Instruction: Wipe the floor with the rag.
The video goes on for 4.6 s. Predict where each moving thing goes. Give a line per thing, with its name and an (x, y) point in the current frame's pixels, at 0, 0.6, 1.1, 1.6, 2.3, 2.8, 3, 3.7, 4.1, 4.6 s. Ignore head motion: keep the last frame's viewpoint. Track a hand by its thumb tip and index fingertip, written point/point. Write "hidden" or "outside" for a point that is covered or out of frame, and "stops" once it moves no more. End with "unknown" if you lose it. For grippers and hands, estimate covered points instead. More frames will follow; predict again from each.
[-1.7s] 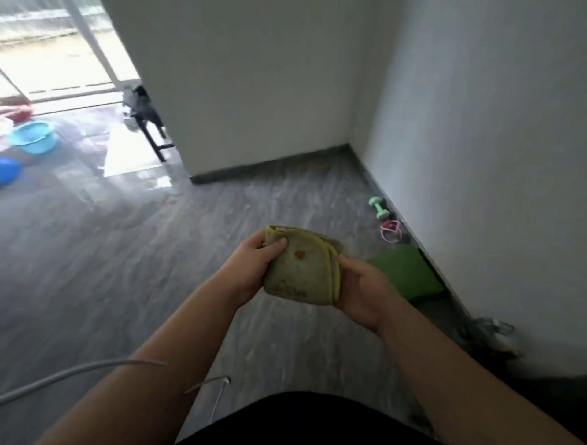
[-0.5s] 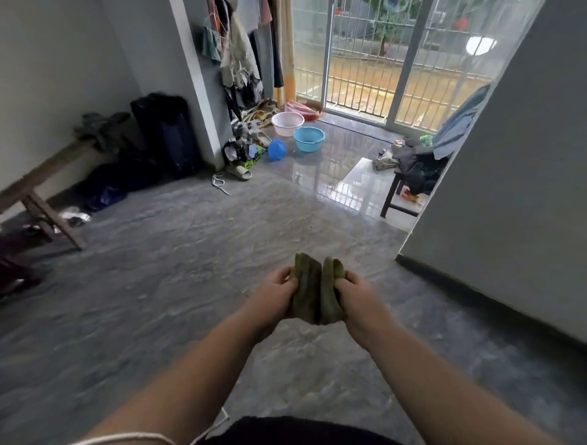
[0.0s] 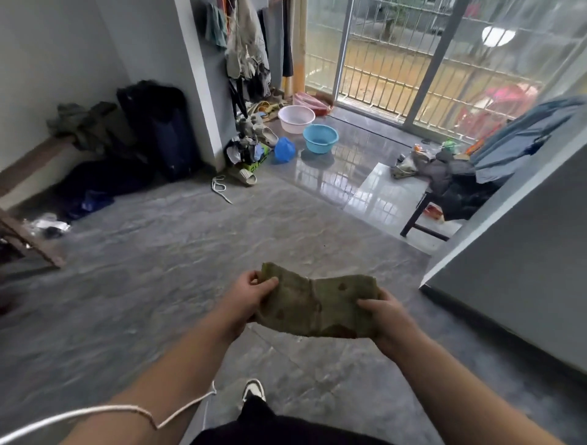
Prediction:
olive-green rag with yellow trim: (316, 306) (312, 207) (324, 168) (323, 210) (323, 247) (322, 252) (322, 251) (331, 243) (342, 234) (355, 223)
left hand: (277, 280)/(273, 279) (285, 187)/(289, 184) (301, 156)/(305, 156) (309, 199)/(311, 199) (312, 237)/(313, 231) (317, 255)/(322, 248) (317, 252)/(322, 245) (328, 243)/(333, 237) (338, 234)/(344, 228) (353, 222)/(357, 217)
right hand: (357, 307)/(352, 291) (348, 219)/(342, 208) (349, 175)/(347, 171) (341, 217)/(340, 216) (338, 253)/(341, 250) (321, 257)/(327, 250) (323, 255)/(328, 248) (332, 247)/(337, 240) (342, 237)/(347, 232) (356, 224)/(361, 218)

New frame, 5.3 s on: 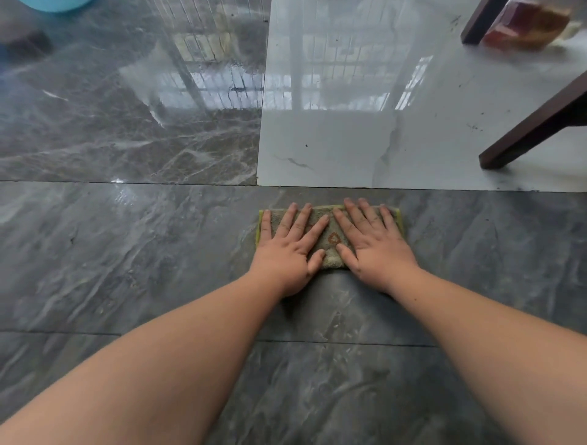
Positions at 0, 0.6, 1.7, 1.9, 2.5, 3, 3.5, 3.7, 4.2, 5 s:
olive-green rag with yellow trim: (330, 237) (366, 375) (451, 418) (462, 349) (453, 289) (391, 362) (303, 412) (302, 410) outside (202, 238)
left hand: (323, 247)/(323, 212) (360, 399)/(359, 351) outside/(457, 398) (464, 375)/(471, 331) (457, 314)/(462, 278) (388, 397)/(393, 351) outside/(303, 399) (293, 427)/(298, 376) outside/(238, 416) (187, 238)/(190, 204)
right hand: (339, 243)/(339, 208) (379, 389)/(378, 340) (465, 439)/(472, 389) (475, 367)/(482, 324) (463, 305)/(477, 269) (396, 384)/(412, 339) (311, 436)/(326, 376) (317, 424)/(327, 375) outside/(272, 422) (205, 243)/(212, 208)

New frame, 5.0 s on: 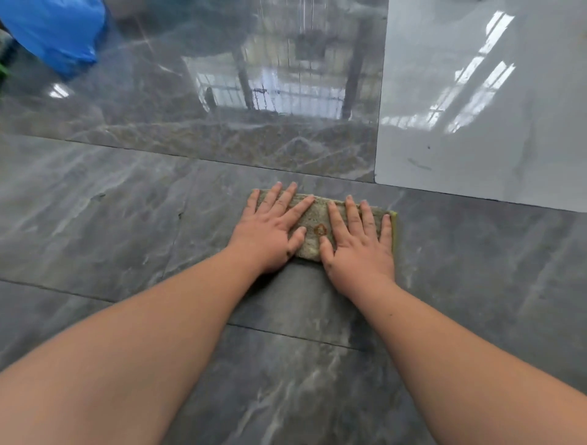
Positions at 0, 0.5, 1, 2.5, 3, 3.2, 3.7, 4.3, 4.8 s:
olive-green rag with yellow trim: (318, 229) (315, 193) (266, 298) (164, 220) (163, 183) (158, 207) (121, 414) outside (230, 404)
left hand: (303, 228)/(308, 193) (302, 191)/(308, 160) (249, 302)/(258, 261) (142, 225)/(152, 192) (141, 186)/(151, 156) (136, 216)/(143, 184) (90, 440)/(93, 386) outside/(85, 441) (217, 386)/(191, 340)
right hand: (324, 235)/(333, 199) (323, 196)/(332, 165) (269, 315)/(288, 273) (162, 237)/(170, 201) (159, 196)/(167, 164) (155, 222)/(163, 187) outside/(130, 399) outside (235, 444)/(242, 382)

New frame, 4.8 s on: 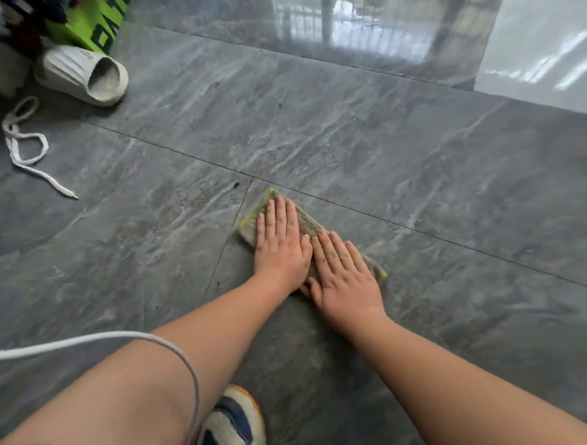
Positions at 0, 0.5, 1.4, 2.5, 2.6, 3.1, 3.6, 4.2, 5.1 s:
olive-green rag with yellow trim: (310, 251) (518, 222) (465, 237) (328, 295) (347, 301) (524, 349) outside (366, 287) (453, 314)
left hand: (303, 235)/(285, 202) (528, 198)/(536, 161) (478, 221)/(506, 194) (331, 285)/(342, 247) (354, 290)/(365, 252) (542, 341)/(558, 298) outside (357, 274)/(361, 234) (446, 317)/(410, 274)
right hand: (312, 277)/(320, 241) (506, 249)/(539, 223) (419, 259)/(459, 252) (311, 355)/(335, 320) (334, 357)/(358, 324) (502, 413)/(538, 378) outside (352, 346)/(369, 307) (522, 369)/(496, 321)

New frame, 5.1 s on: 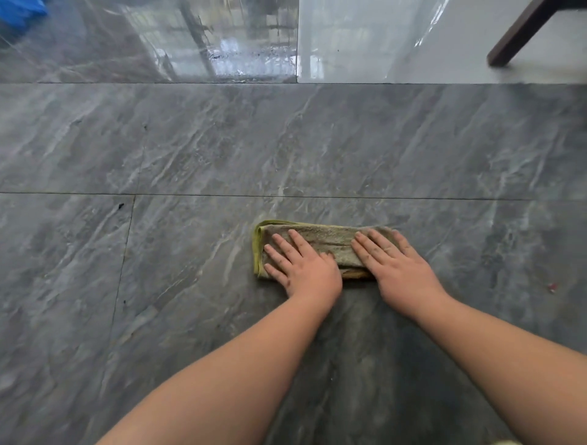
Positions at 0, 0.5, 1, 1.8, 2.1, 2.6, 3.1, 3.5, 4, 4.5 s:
olive-green rag with yellow trim: (328, 250) (324, 254) (323, 252) (324, 249) (358, 254) hidden hidden hidden hidden hidden
left hand: (324, 254)/(289, 231) (301, 268)/(303, 236) (288, 258)/(294, 228) (272, 239)/(269, 240) (245, 225)/(246, 217) unknown
right hand: (381, 270)/(361, 245) (335, 264)/(344, 232) (346, 254)/(354, 221) (372, 256)/(372, 257) (461, 270)/(472, 244) unknown

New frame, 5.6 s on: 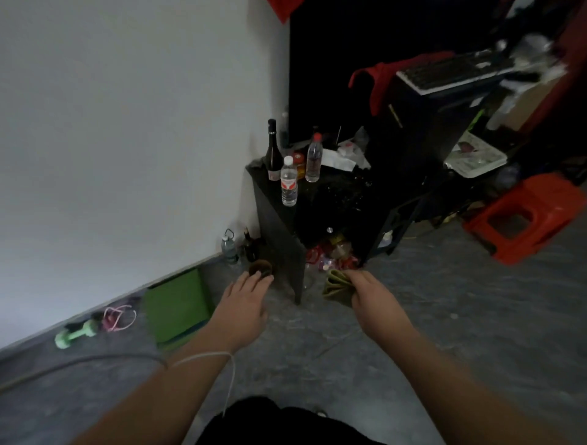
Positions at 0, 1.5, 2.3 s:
olive-green rag with yellow trim: (339, 287) (312, 216) (312, 221)
left hand: (266, 304)/(271, 270) (314, 225)/(304, 210) (311, 229)/(303, 218)
right hand: (357, 294)/(344, 271) (321, 219)/(311, 205) (319, 221)/(316, 210)

